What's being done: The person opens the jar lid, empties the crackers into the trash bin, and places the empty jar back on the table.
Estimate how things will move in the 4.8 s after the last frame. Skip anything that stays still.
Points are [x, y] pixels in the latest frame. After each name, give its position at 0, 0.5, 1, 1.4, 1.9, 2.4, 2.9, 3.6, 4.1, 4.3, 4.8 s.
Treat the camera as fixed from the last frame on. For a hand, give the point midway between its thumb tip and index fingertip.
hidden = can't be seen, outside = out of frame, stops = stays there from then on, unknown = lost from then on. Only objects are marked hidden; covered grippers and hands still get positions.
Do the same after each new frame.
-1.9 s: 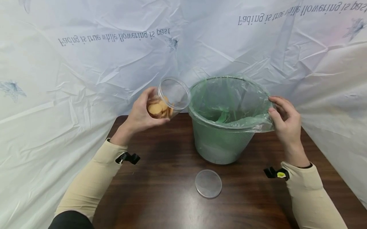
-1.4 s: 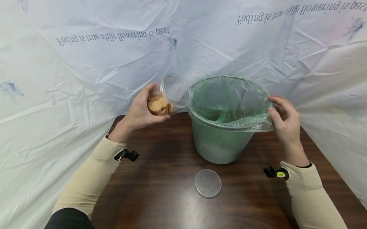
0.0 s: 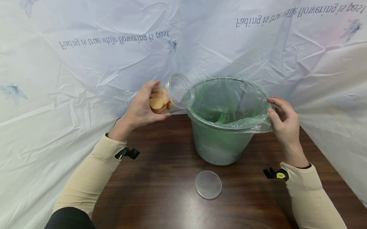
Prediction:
clear plastic jar: [171, 95] [173, 94] [174, 94] [176, 94] [177, 92] [178, 91] [179, 91] [181, 90] [182, 90] stops
bunch of round crackers: [159, 101] [161, 99] [162, 98] [167, 99] [169, 100] [171, 98] [171, 98] [173, 96] [174, 96] stops
left hand: [165, 98] [166, 96] [167, 97] [168, 95] [170, 94] [171, 92] [172, 91] [174, 89] [176, 89] [176, 88] [179, 86]

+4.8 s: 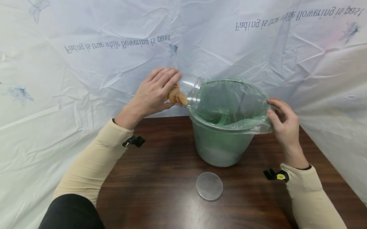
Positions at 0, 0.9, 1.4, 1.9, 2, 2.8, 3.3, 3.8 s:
clear plastic jar: [185, 90] [189, 89] [191, 88] [192, 86] [191, 86] [194, 88] [197, 89] [199, 90]
bunch of round crackers: [177, 96] [181, 95] [185, 95] [195, 103] [191, 98] [221, 153] stops
left hand: [180, 88] [183, 82] [186, 80] [187, 80] [186, 81] [189, 81] [192, 79] [194, 78]

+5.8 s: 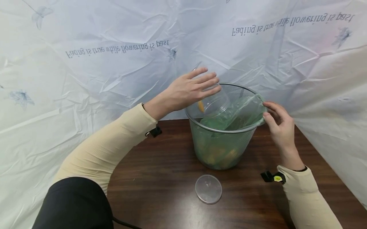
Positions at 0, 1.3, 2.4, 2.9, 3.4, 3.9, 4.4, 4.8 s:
clear plastic jar: [210, 95] [209, 102] [211, 103] [211, 101] [211, 99] [212, 98] [211, 97] [209, 96]
left hand: [211, 87] [219, 93] [219, 96] [217, 93] [215, 91] [212, 87] [210, 86] [207, 84]

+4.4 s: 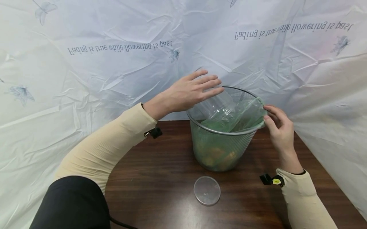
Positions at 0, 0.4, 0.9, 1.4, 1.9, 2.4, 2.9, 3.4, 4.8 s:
clear plastic jar: [214, 99] [212, 98] [209, 96] [205, 95] [203, 93] [199, 90] [197, 88] [196, 86] [190, 84]
left hand: [213, 88] [210, 86] [203, 91] [200, 92] [198, 90] [195, 89] [193, 87] [190, 86] [184, 84]

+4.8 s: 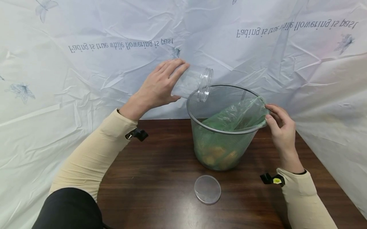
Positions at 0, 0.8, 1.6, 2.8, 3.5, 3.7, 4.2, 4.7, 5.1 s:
clear plastic jar: [191, 82] [186, 80] [182, 81] [179, 81] [176, 82] [175, 82] [172, 82] [168, 83] [167, 84]
left hand: [185, 82] [180, 80] [177, 82] [172, 83] [169, 83] [168, 84] [165, 85] [161, 87] [161, 87]

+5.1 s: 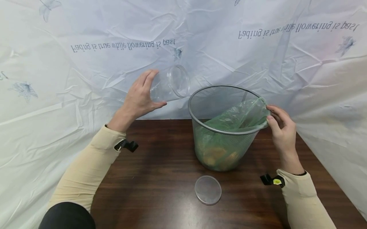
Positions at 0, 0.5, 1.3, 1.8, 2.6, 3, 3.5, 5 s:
clear plastic jar: [169, 85] [168, 85] [164, 87] [164, 88] [162, 92] [161, 93] [161, 98] [161, 105]
left hand: [163, 88] [161, 89] [159, 92] [158, 93] [156, 98] [155, 99] [155, 103] [156, 111]

